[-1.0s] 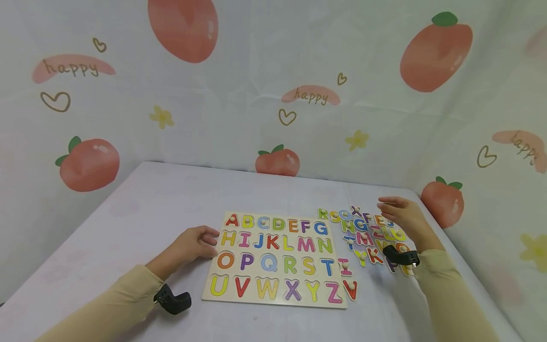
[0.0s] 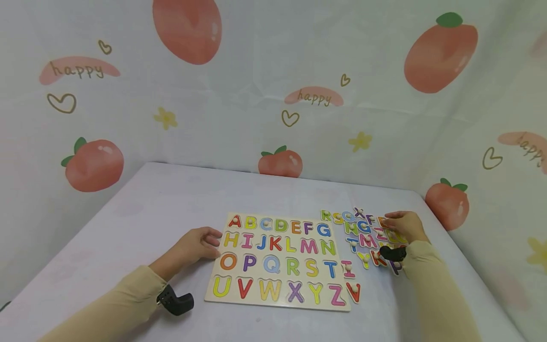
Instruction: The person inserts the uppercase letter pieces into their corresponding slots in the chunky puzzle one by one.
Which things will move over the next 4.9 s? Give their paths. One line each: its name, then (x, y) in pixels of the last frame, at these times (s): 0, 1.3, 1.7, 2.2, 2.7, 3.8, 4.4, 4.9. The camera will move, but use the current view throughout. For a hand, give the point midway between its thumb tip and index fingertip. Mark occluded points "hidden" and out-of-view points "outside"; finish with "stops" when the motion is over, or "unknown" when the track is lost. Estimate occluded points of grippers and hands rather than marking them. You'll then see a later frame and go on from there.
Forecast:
orange letter E piece: (383, 221) hidden (356, 206) (327, 213) (305, 224) (295, 227) stops

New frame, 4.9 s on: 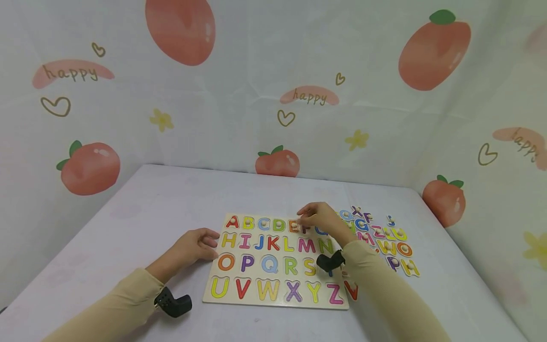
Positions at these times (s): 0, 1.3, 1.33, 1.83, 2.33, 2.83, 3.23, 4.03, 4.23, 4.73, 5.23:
purple letter F piece: (368, 217) (368, 217) (368, 217) (368, 217) (368, 217) (367, 217) (366, 216) (343, 205) (328, 209) (309, 222) (305, 225)
right hand: (296, 220) (375, 223) (376, 223) (378, 216) (371, 215) (369, 218) (369, 219) (343, 206) (329, 210) (310, 222) (304, 226)

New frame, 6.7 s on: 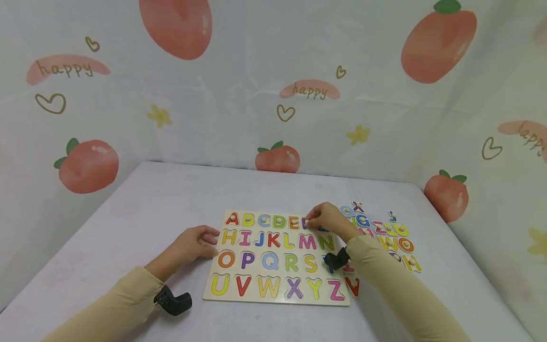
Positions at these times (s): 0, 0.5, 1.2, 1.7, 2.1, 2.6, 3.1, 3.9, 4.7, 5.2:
blue letter G piece: (362, 221) (362, 221) (362, 221) (362, 221) (362, 221) (361, 220) (361, 221) (347, 212) (322, 222) (321, 223)
right hand: (304, 225) (306, 221) (344, 205) (363, 212) (361, 218) (359, 221) (360, 222) (347, 214) (320, 223) (319, 225)

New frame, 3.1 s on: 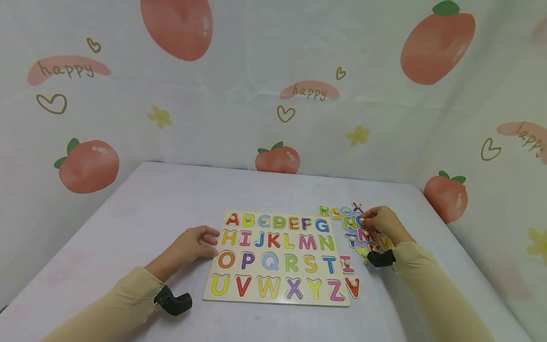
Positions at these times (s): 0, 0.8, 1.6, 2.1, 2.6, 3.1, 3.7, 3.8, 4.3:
blue letter G piece: (361, 221) (347, 213) (322, 223) stops
right hand: (360, 223) (347, 215) (320, 224) (319, 225) (319, 226) (319, 226) (318, 224) (321, 221) (342, 209)

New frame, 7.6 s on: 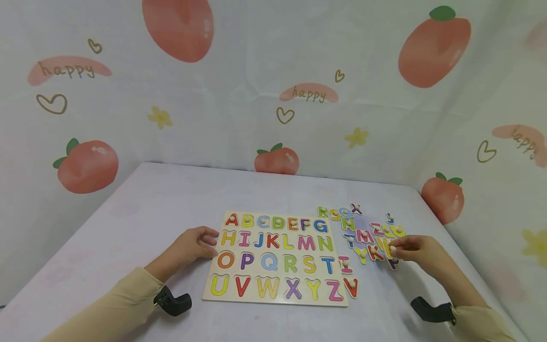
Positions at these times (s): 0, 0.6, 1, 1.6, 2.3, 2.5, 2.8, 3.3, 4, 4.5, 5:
yellow letter H piece: hidden (312, 239) (271, 234) (229, 234) stops

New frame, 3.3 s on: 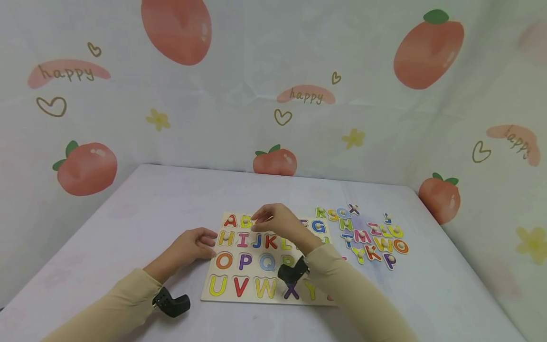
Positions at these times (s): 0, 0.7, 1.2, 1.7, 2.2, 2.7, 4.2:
pink letter I piece: (343, 264) (343, 264) (343, 264) (343, 264) (342, 264) (340, 256) (241, 238)
right hand: (249, 226) (337, 221) (348, 244) (341, 263) (339, 267) (338, 258) (237, 238)

